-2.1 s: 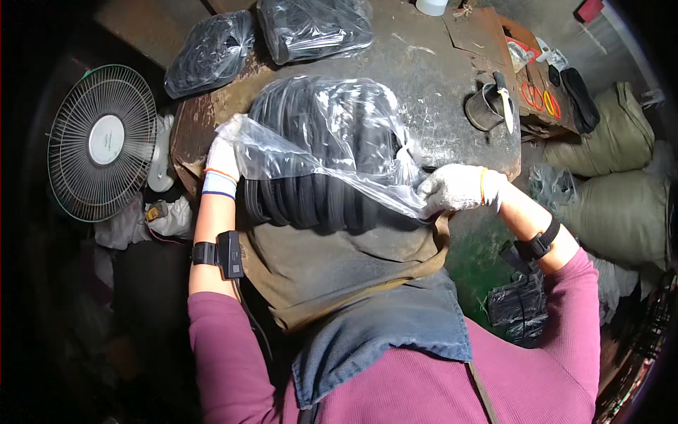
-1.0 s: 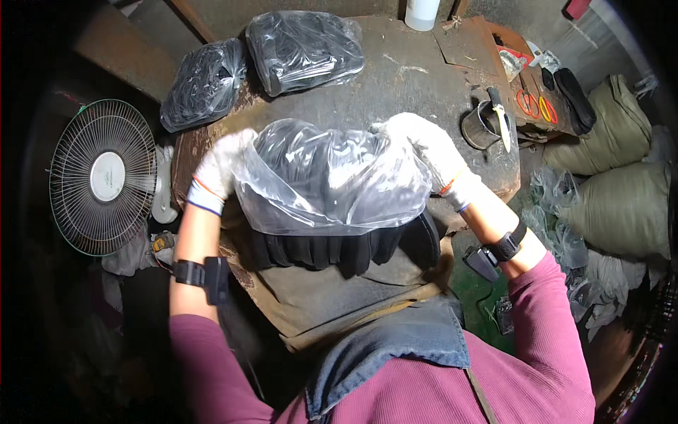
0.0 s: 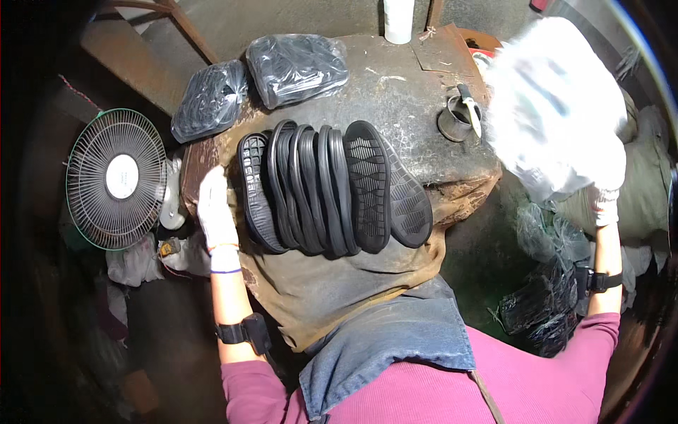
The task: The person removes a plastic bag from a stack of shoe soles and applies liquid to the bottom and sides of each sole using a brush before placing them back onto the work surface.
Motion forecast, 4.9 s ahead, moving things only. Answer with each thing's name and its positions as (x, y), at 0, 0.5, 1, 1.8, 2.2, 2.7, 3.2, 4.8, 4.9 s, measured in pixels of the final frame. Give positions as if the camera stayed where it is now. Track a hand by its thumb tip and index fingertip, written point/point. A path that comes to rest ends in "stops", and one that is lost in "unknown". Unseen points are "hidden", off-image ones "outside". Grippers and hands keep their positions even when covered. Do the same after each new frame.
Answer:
clear plastic bag: (553, 106) (558, 192) (550, 199) stops
wooden-handled brush: (470, 108) (470, 108) (470, 108) (462, 110) (468, 106) (477, 96) (459, 107) (375, 194) (376, 201)
black rubber shoe sole: hidden hidden hidden hidden (303, 183) (274, 187) (269, 182) (359, 169) (358, 168)
left hand: (219, 182)/(221, 169) (285, 203)/(267, 186) (245, 207)/(228, 201) (279, 206)/(264, 195) (317, 215)/(294, 187) (289, 223)/(262, 192) (235, 217)/(280, 174) (323, 171)/(370, 160) (319, 169)/(367, 157)
right hand: (580, 125)/(582, 112) (552, 163)/(549, 152) (501, 117)/(496, 105) (475, 107)/(464, 102) (470, 116)/(474, 112) (475, 97)/(472, 86) (461, 110)/(459, 105) (385, 192)/(380, 179) (382, 204)/(376, 194)

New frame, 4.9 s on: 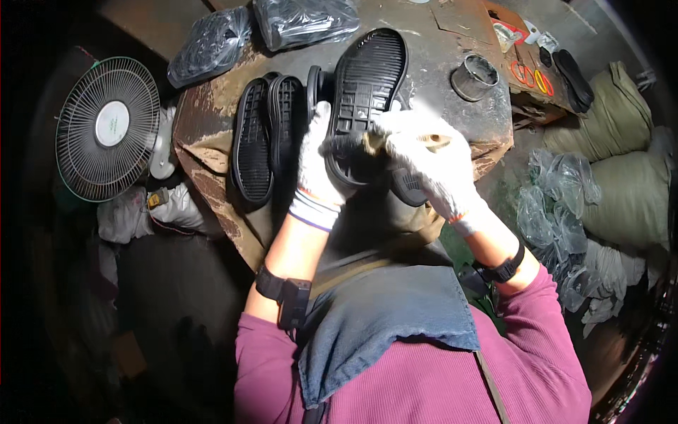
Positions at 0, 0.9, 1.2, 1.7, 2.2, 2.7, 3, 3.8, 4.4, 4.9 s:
wooden-handled brush: (381, 141) (458, 67) (446, 74) (430, 63) (381, 79) (354, 183) (374, 173) (403, 54) (382, 76) (340, 161)
black rubber shoe sole: (364, 107) (378, 124) (375, 130) (372, 135) (363, 129) (324, 100) (313, 98) (340, 127) (353, 142) (332, 123)
left hand: (320, 105)/(375, 96) (338, 123)/(368, 112) (321, 130)/(373, 132) (324, 126)/(387, 124) (320, 126)/(380, 117) (283, 110)/(344, 89) (255, 112)/(328, 95) (311, 130)/(345, 121) (305, 134)/(371, 130) (294, 143)/(334, 121)
right hand: (388, 146)/(382, 134) (452, 66)/(451, 57) (438, 81)/(431, 67) (424, 70)/(423, 60) (394, 86)/(385, 73) (374, 197)/(358, 175) (387, 184)/(376, 165) (416, 50)/(413, 40) (387, 84)/(382, 72) (353, 175)/(340, 157)

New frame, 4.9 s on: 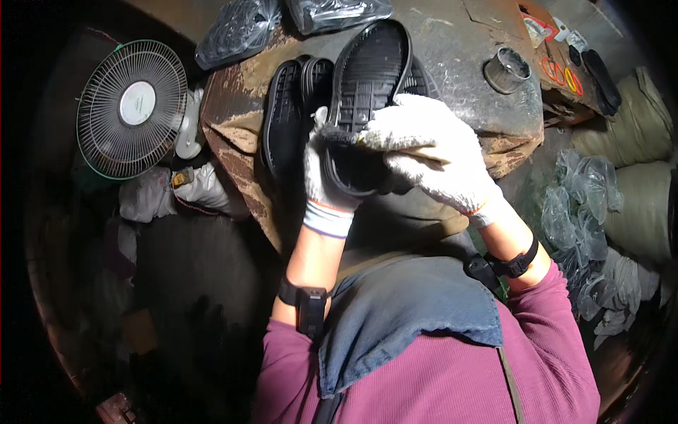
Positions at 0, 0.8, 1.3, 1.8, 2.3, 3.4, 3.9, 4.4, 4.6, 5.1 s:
wooden-handled brush: (376, 142) (364, 180) (443, 94) (375, 33) (426, 74) (530, 66) (507, 66) (535, 71) (553, 76) (481, 37)
black rubber shoe sole: (366, 106) (323, 119) (359, 180) outside hidden hidden hidden hidden hidden hidden
black rubber shoe sole: (317, 98) (317, 98) (317, 98) (317, 98) (317, 98) (272, 114) (386, 90) (369, 86) (389, 62) (440, 108)
left hand: (327, 123)/(367, 104) (281, 135)/(331, 107) (377, 231)/(347, 187) outside (217, 274)/(213, 265) (256, 103)/(246, 75) (374, 118)/(345, 84) (356, 97)/(362, 70) (331, 86)/(399, 64) (395, 92)/(459, 107)
right hand: (388, 158)/(376, 138) (365, 180)/(357, 164) (429, 105)/(421, 91) (430, 38)/(399, 31) (468, 101)/(453, 90) (535, 63)/(533, 58) (511, 68)/(507, 61) (549, 73)/(541, 66) (557, 75)/(553, 68) (493, 43)/(485, 29)

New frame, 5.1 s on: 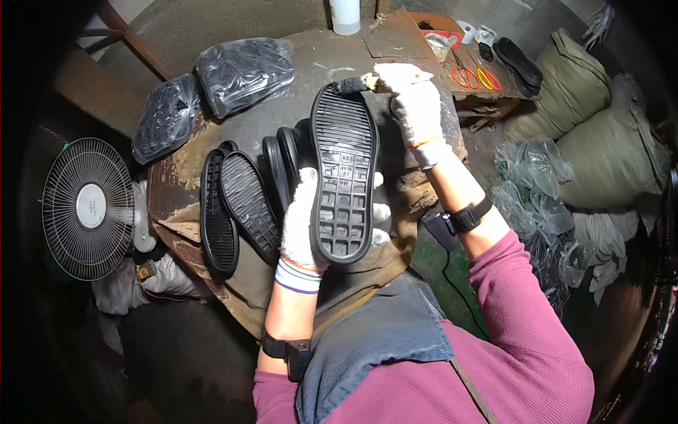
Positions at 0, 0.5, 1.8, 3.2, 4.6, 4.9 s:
wooden-handled brush: (373, 82) (344, 173) (342, 113) (321, 240) (370, 73) (425, 69)
black rubber shoe sole: (343, 172) (326, 172) (334, 195) (257, 174) hidden hidden
left hand: (298, 170)/(361, 164) (294, 170)/(342, 160) (289, 185)/(349, 178) (220, 181)/(288, 148) outside outside/(248, 417)
right hand: (386, 83)/(376, 72) (355, 173)/(348, 156) (336, 121)/(329, 110) (342, 250)/(324, 239) (393, 77)/(379, 66) (428, 69)/(424, 58)

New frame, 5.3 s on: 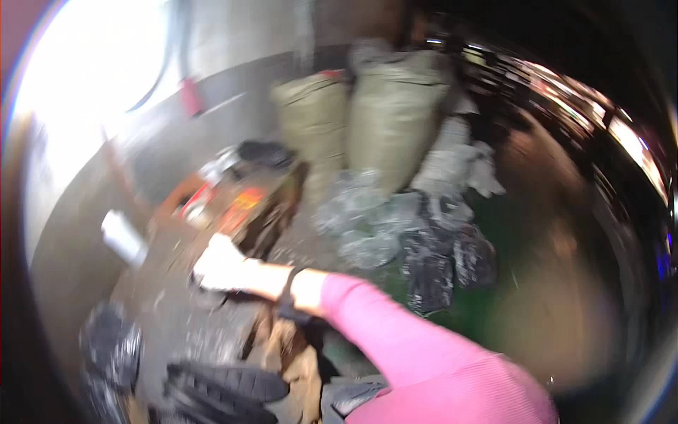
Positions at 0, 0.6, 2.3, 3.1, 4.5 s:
wooden-handled brush: (203, 276) (212, 261) (242, 399) (177, 322) outside
black rubber shoe sole: hidden hidden (193, 384) (222, 391) (186, 400)
left hand: outside outside (179, 404)/(190, 381) (198, 414)/(225, 386) (178, 423)/(181, 387)
right hand: (214, 277)/(218, 277) (210, 253)/(212, 254) (245, 400)/(235, 396) (177, 330)/(171, 328) outside

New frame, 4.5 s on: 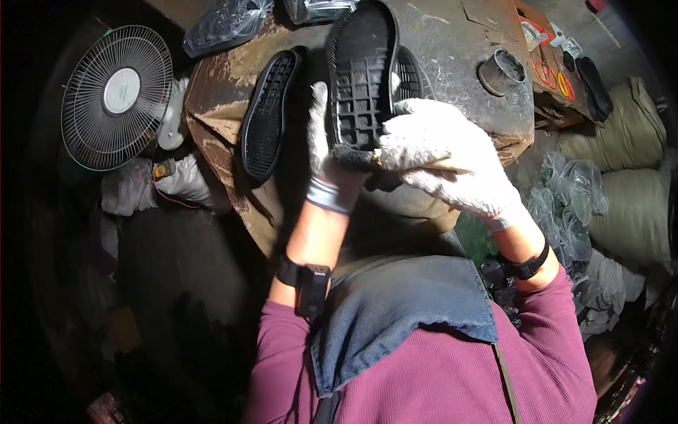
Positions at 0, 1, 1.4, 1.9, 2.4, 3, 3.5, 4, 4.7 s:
wooden-handled brush: (390, 160) (437, 77) (454, 29) (425, 48) (361, 164) (358, 163) (388, 77) (309, 53) (488, 74)
black rubber shoe sole: (360, 85) (376, 116) (381, 122) (378, 123) (346, 98) (350, 88) (298, 219) hidden hidden
black rubber shoe sole: (267, 116) (267, 116) (267, 116) (267, 116) (267, 116) (267, 116) (267, 116) (267, 116) (272, 88)
left hand: (311, 89)/(377, 72) (337, 119)/(376, 121) (332, 114)/(402, 120) (327, 123)/(394, 114) (307, 120)/(363, 97) (321, 119)/(315, 102) (291, 247)/(291, 236) outside (303, 95)/(269, 75)
right hand: (403, 175)/(389, 153) (433, 71)/(432, 62) (450, 35)/(453, 26) (416, 63)/(409, 49) (374, 178)/(359, 159) (359, 172)/(349, 152) (402, 77)/(393, 64) (339, 42)/(312, 43) (500, 82)/(493, 72)

